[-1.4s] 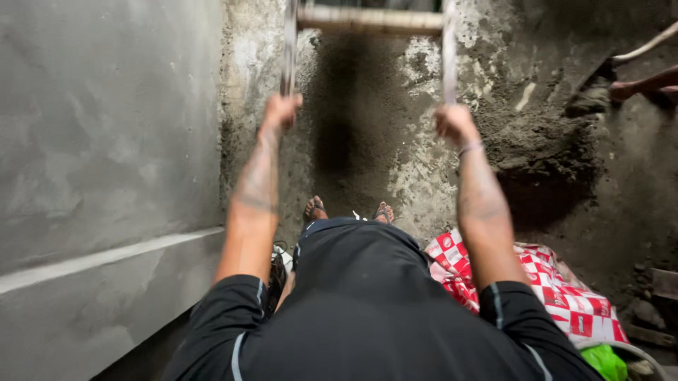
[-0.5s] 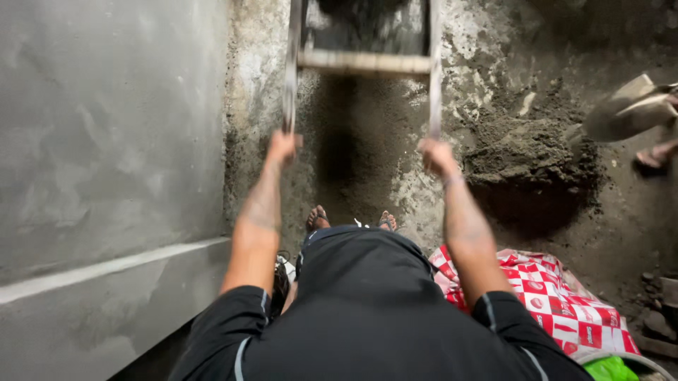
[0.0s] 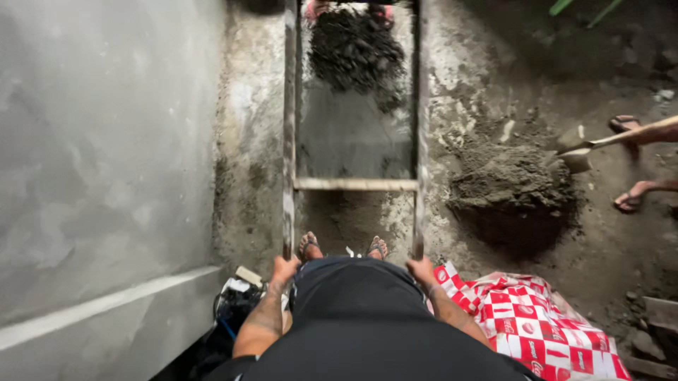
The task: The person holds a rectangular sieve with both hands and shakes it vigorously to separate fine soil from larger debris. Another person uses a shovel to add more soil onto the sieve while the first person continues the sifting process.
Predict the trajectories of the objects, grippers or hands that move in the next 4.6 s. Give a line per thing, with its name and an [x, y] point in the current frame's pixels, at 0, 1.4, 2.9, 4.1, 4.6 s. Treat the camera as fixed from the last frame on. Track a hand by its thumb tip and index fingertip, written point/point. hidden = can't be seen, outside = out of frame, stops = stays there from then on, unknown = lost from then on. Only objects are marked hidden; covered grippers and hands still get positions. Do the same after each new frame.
wooden-framed rectangular mesh sieve: [356, 90] [360, 65] [355, 88] [355, 95] [361, 73]
left hand: [305, 248]/[305, 262] [306, 187]/[306, 199] [291, 221]/[299, 247] [295, 242]/[296, 268] [287, 112]/[291, 140]
right hand: [400, 261]/[405, 259] [411, 201]/[412, 210] [402, 239]/[403, 244] [396, 263]/[399, 265] [424, 145]/[429, 144]

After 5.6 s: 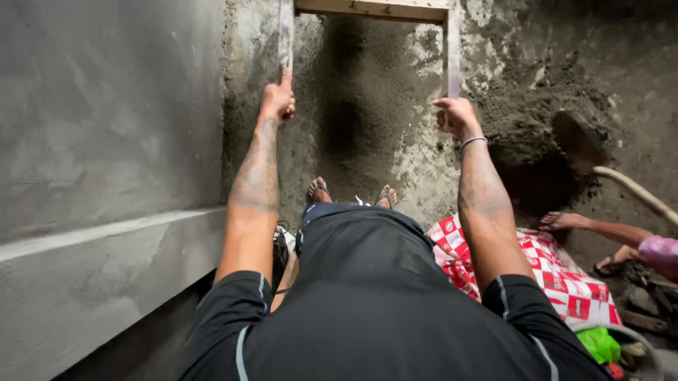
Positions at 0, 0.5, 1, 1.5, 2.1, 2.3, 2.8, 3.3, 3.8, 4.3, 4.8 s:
wooden-framed rectangular mesh sieve: [372, 7] [331, 7] outside outside outside outside outside outside outside stops
left hand: [293, 59]/[301, 98] [259, 117]/[262, 140] [230, 113]/[232, 133] [432, 140]/[410, 137] [304, 121]/[291, 122] [326, 131]/[312, 130] [320, 143]/[310, 144] [320, 139]/[309, 141] [321, 145]/[311, 147] [324, 142]/[314, 143] [327, 143]/[317, 144]
right hand: [426, 99]/[434, 103] [376, 151]/[384, 152] [351, 157]/[357, 155] [519, 181]/[506, 171] [392, 144]/[399, 153] [415, 144]/[422, 156] [413, 155]/[418, 152] [421, 149]/[422, 158] [422, 158]/[426, 161] [422, 144]/[427, 154] [424, 148]/[429, 155]

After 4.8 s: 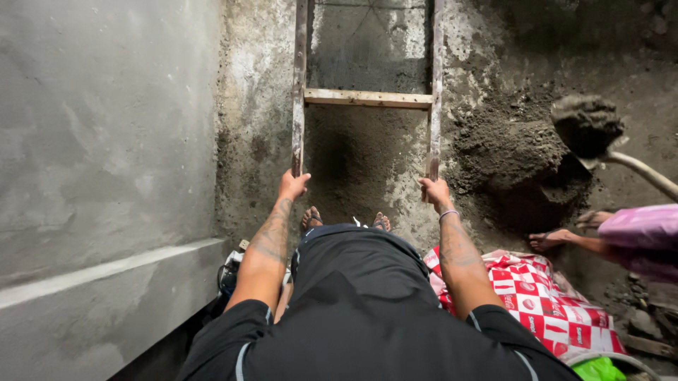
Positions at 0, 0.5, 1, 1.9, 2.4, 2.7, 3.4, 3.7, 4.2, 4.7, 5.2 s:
wooden-framed rectangular mesh sieve: [370, 38] [368, 40] [367, 36] [369, 27] [366, 10] [366, 42] [367, 40] [368, 39] [367, 29] [366, 28] [366, 3]
left hand: [317, 175]/[308, 176] [316, 174]/[307, 175] [316, 173]/[306, 173] [291, 172]/[308, 204] [289, 105]/[300, 138] [287, 187]/[301, 215] [294, 169]/[305, 203] [304, 180]/[308, 201] [297, 148]/[307, 181] [319, 162]/[309, 173] [322, 165]/[319, 167]
right hand: [413, 177]/[418, 184] [414, 175]/[418, 181] [413, 174]/[416, 181] [434, 181]/[413, 211] [438, 112]/[421, 140] [429, 198]/[405, 226] [420, 184]/[415, 205] [426, 180]/[412, 219] [431, 157]/[424, 176] [432, 145]/[420, 172] [443, 127]/[438, 147]

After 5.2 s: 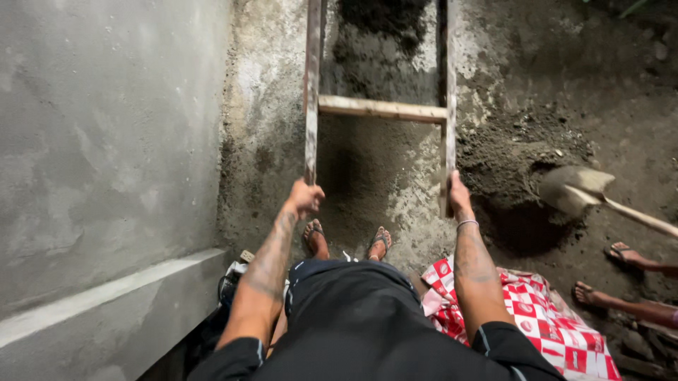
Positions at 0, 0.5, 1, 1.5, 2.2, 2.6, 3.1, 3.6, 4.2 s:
wooden-framed rectangular mesh sieve: [382, 42] [381, 59] [380, 62] [385, 50] [396, 52] [395, 58] [390, 74] [389, 62] [382, 71]
left hand: [332, 197]/[329, 199] [322, 239]/[325, 211] [326, 243]/[317, 240] [327, 217]/[318, 215] [332, 214]/[328, 215] [335, 213]/[329, 211] [309, 208]/[312, 233] [309, 149]/[313, 186] [300, 225]/[310, 250]
right hand: [453, 164]/[446, 180] [409, 57]/[416, 39] [387, 98]/[393, 87] [547, 111]/[542, 117] [537, 158]/[539, 165] [449, 193]/[452, 176] [444, 213]/[427, 241] [449, 164]/[438, 183] [433, 237]/[417, 260]

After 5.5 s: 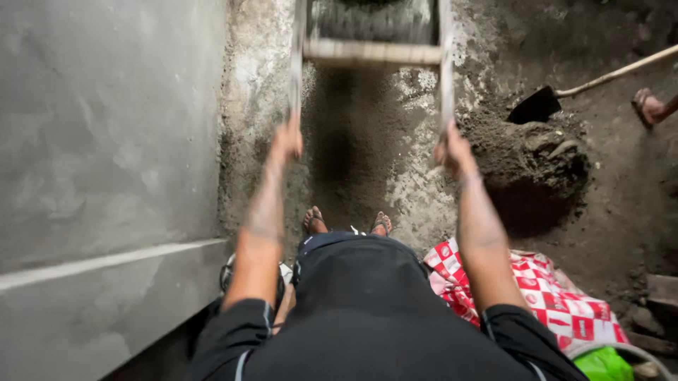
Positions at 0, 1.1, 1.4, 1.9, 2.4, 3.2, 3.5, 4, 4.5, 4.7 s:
wooden-framed rectangular mesh sieve: [372, 19] [367, 44] [371, 21] [374, 42] [380, 29] [377, 24] [373, 35] [374, 41] [367, 49] [369, 45]
left hand: [301, 105]/[310, 147] [294, 191]/[305, 219] [301, 126]/[307, 164] [298, 184]/[306, 211] [296, 75]/[308, 107] [305, 97]/[311, 131] [304, 145]/[309, 174] [306, 139]/[307, 161] [298, 187]/[304, 213] [298, 191]/[306, 219]
right hand: [446, 113]/[431, 146] [430, 202]/[408, 223] [439, 130]/[419, 165] [430, 196]/[412, 223] [465, 90]/[451, 115] [447, 110]/[432, 140] [437, 159]/[432, 162] [440, 142]/[422, 177] [425, 195]/[407, 223] [424, 199]/[409, 223]

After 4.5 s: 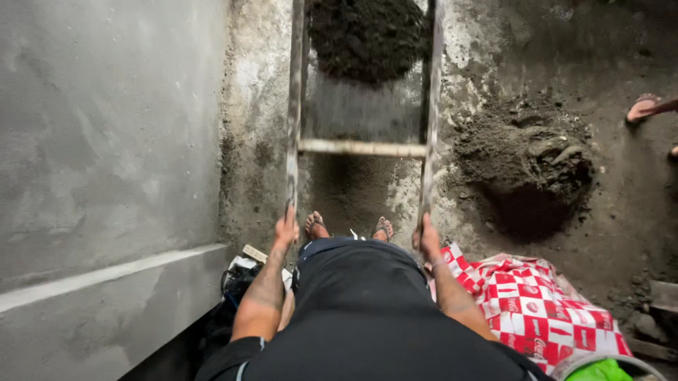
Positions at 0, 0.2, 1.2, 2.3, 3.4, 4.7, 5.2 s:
wooden-framed rectangular mesh sieve: [367, 61] [369, 57] [370, 47] [370, 10] [377, 38] [370, 64] [382, 45]
left hand: [299, 200]/[305, 225] [299, 203]/[307, 230] [304, 182]/[311, 208] [296, 102]/[308, 130] [293, 104]/[306, 148] [304, 213]/[307, 237] [304, 112]/[315, 144]
right hand: [426, 207]/[408, 235] [425, 211]/[409, 234] [424, 196]/[418, 215] [432, 131]/[433, 152] [450, 109]/[436, 136] [427, 216]/[408, 242] [464, 111]/[444, 138]

